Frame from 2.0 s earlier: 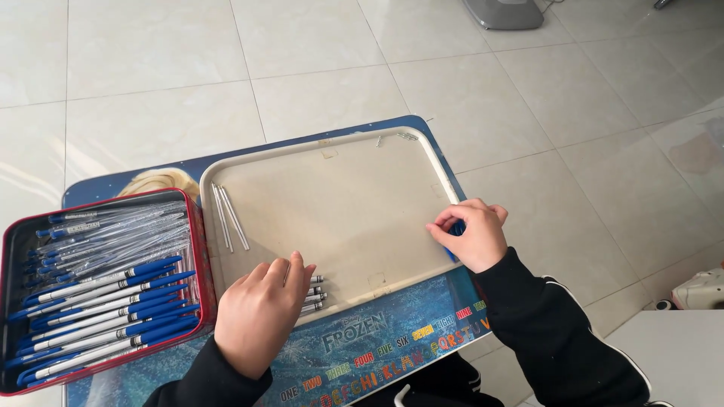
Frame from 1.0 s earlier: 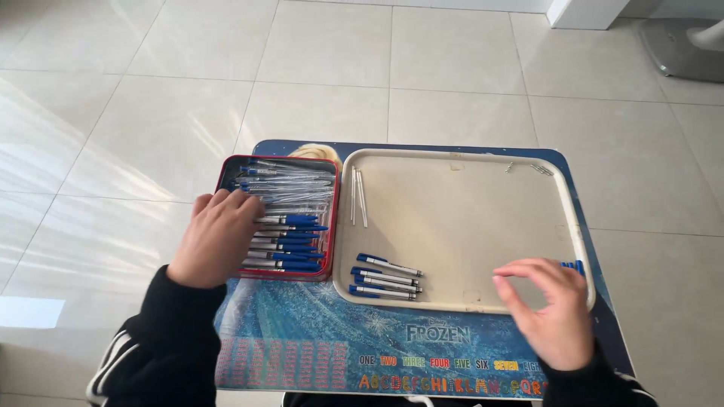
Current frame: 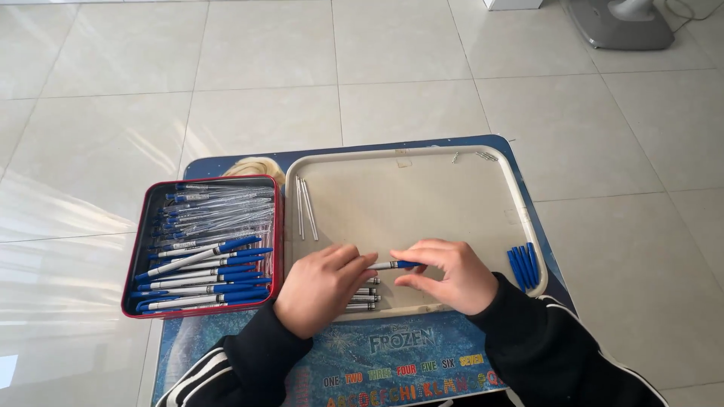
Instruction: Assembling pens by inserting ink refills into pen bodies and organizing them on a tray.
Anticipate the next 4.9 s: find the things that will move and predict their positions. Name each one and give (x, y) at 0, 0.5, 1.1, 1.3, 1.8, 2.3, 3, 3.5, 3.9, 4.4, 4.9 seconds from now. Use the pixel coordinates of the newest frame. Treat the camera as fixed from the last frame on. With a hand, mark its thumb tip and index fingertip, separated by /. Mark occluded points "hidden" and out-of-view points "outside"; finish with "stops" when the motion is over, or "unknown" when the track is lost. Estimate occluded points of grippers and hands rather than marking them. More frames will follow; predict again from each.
white pen barrel with blue clip: (373, 267) (374, 266) (373, 265) (373, 264) (371, 265) (356, 251) (356, 276) stops
blue pen grip: (411, 265) (414, 262) (415, 261) (416, 259) (418, 258) (441, 251) (442, 252) (449, 253) (449, 253) (450, 250) (498, 170)
thin white ink refill: hidden hidden hidden hidden hidden (398, 246) (396, 250) (372, 242) (329, 220) (308, 209) (309, 212)
left hand: (375, 273)/(373, 260) (370, 270)/(369, 266) (370, 268)/(369, 263) (368, 268)/(368, 261) (372, 269)/(369, 256) (357, 254)/(355, 251) (374, 297)/(352, 283) (343, 249)/(338, 248) (326, 254)/(335, 266) (306, 253)/(316, 263) (326, 254)/(337, 242)
right hand: (397, 286)/(388, 253) (399, 273)/(393, 258) (401, 272)/(395, 257) (400, 272)/(396, 257) (402, 271)/(399, 255) (413, 252)/(403, 243) (412, 259)/(405, 255) (418, 253)/(412, 252) (418, 252)/(411, 254) (420, 250)/(415, 249) (475, 170)/(474, 169)

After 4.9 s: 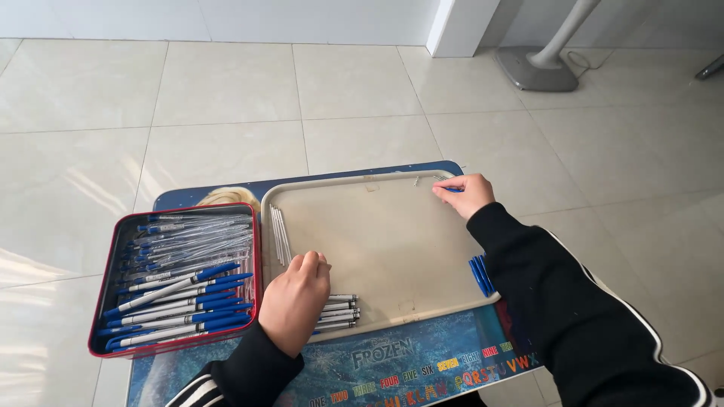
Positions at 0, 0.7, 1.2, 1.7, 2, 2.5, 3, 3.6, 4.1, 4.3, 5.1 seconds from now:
blue pen grip: (454, 189) (478, 244) (478, 266) (472, 276) stops
white pen barrel with blue clip: (153, 296) (153, 296) (153, 296) (179, 277) (185, 271) (357, 270) (353, 274) stops
blue pen grip: (217, 270) (217, 270) (217, 270) (218, 266) (216, 252) (371, 268) (367, 273) (370, 272) (382, 264) stops
left hand: (305, 274)/(316, 261) (334, 274)/(319, 270) (339, 278)/(322, 282) (178, 292)/(171, 279) (178, 281)/(176, 282) (344, 276)/(349, 271) (353, 277)/(347, 279) (352, 277)/(349, 277) (357, 280)/(351, 266) (352, 273)/(349, 269) (352, 280)/(350, 265)
right hand: (434, 190)/(433, 189) (449, 241)/(455, 245) (450, 264)/(459, 265) (429, 264)/(431, 261) (392, 268)/(394, 266) (375, 272)/(371, 268) (367, 277)/(365, 273) (366, 278)/(361, 268) (370, 275)/(363, 263) (370, 277)/(365, 264) (373, 276)/(370, 266)

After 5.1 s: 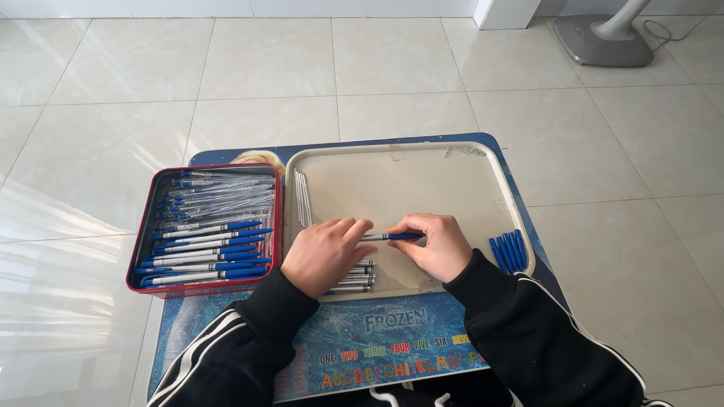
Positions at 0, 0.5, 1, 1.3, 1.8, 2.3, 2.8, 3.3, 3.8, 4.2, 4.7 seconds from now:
white pen barrel with blue clip: (369, 237) (368, 237) (359, 242) (358, 261) (348, 258) stops
blue pen grip: (405, 236) (399, 239) (435, 219) (421, 232) (417, 229) (420, 231) (458, 206) (491, 160) (497, 242) hidden hidden
thin white ink refill: hidden hidden (397, 204) (382, 225) (370, 224) (321, 200) (311, 195) stops
white pen barrel with blue clip: (193, 232) (193, 232) (193, 232) (193, 232) (193, 232) (193, 232) (193, 232) (193, 232) (193, 232) (205, 233) (219, 234)
left hand: (368, 247)/(368, 232) (362, 238)/(363, 234) (354, 244)/(352, 242) (358, 257)/(353, 258) (350, 225)/(352, 219) (323, 235)/(325, 237) (327, 227)/(318, 233) (338, 231)/(323, 231) (345, 232)/(327, 235) (222, 230)/(228, 230) (219, 243)/(221, 231)
right hand: (389, 244)/(387, 234) (382, 249)/(383, 221) (410, 210)/(405, 210) (394, 229)/(392, 225) (390, 232)/(389, 231) (393, 229)/(392, 226) (434, 209)/(433, 206) (475, 168)/(482, 158) (469, 241)/(475, 246) (476, 241)/(483, 236) (405, 243)/(402, 242)

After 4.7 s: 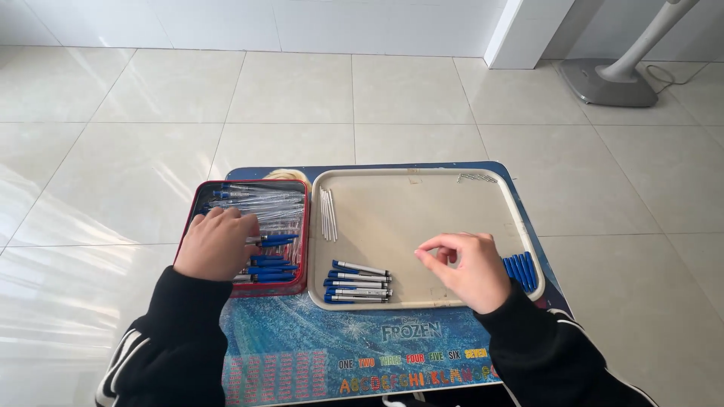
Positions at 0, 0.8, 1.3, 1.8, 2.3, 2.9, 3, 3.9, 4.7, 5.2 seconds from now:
white pen barrel with blue clip: (252, 240) (394, 252) (392, 249) (394, 248) (395, 247) (394, 249) (392, 248) (379, 263) (370, 263) (370, 263)
blue pen grip: (279, 237) (404, 254) (412, 250) (415, 248) (417, 247) (417, 248) (417, 248) (432, 242) stops
thin white ink refill: hidden hidden hidden hidden hidden hidden hidden (402, 229) (357, 211) (335, 212)
left hand: (252, 247)/(254, 236) (377, 254)/(382, 256) (384, 253)/(377, 252) (385, 254)/(382, 249) (385, 254)/(383, 250) (383, 254)/(382, 250) (388, 260)/(385, 248) (374, 262)/(371, 265) (351, 215)/(354, 223) (338, 249)/(339, 249)
right hand: (422, 254)/(419, 254) (404, 258)/(396, 253) (402, 254)/(398, 247) (403, 252)/(403, 247) (407, 251)/(405, 248) (408, 253)/(407, 249) (408, 251)/(408, 246) (412, 235)/(410, 234) (410, 240)/(408, 239) (412, 243)/(409, 242)

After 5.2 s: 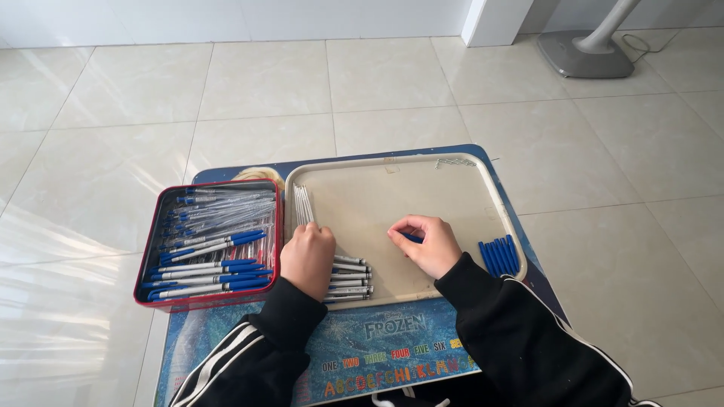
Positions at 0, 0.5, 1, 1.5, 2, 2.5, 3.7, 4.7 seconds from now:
blue pen grip: (412, 237) (481, 170) (485, 173) (474, 190) (488, 243) hidden (481, 259) (481, 259)
white pen barrel with blue clip: (198, 251) (198, 251) (198, 251) (198, 251) (198, 251) (198, 251) (371, 244) (367, 241)
blue pen grip: (249, 237) (249, 237) (249, 237) (249, 237) (249, 237) hidden (383, 245) (382, 241)
left hand: (317, 246)/(318, 246) (340, 233)/(324, 242) (342, 235)/(327, 247) (345, 234)/(328, 244) (346, 237)/(333, 242) (260, 229)/(264, 222) (362, 249)/(362, 249) (366, 247)/(363, 243)
right hand: (391, 234)/(388, 233) (470, 176)/(467, 174) (470, 179)/(474, 176) (471, 192)/(462, 184) (468, 237)/(469, 240) (461, 232)/(465, 229) (380, 248)/(373, 245) (375, 243)/(369, 238)

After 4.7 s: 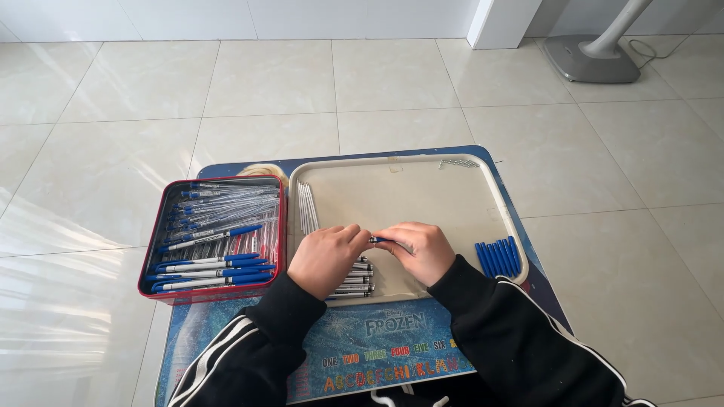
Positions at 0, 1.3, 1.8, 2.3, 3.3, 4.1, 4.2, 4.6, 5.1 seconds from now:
white pen barrel with blue clip: (369, 240) (369, 236) (369, 236) (370, 238) (357, 260) (349, 256) stops
blue pen grip: (384, 240) (394, 235) (395, 234) (391, 238) (407, 235) stops
thin white ink refill: hidden hidden hidden hidden (375, 223) (366, 233) (351, 219) (328, 204) (315, 203)
left hand: (367, 245)/(365, 241) (369, 244)/(365, 234) (366, 241)/(363, 234) (363, 243)/(363, 238) (354, 271)/(350, 268) (359, 231)/(360, 225) (330, 208)/(332, 205) (335, 229)/(339, 225) (319, 244)/(321, 237)
right hand: (377, 241)/(371, 235) (383, 238)/(383, 235) (384, 238)/(384, 235) (372, 250)/(369, 231) (387, 229)/(381, 224) (376, 240)/(374, 235) (381, 235)/(379, 230) stops

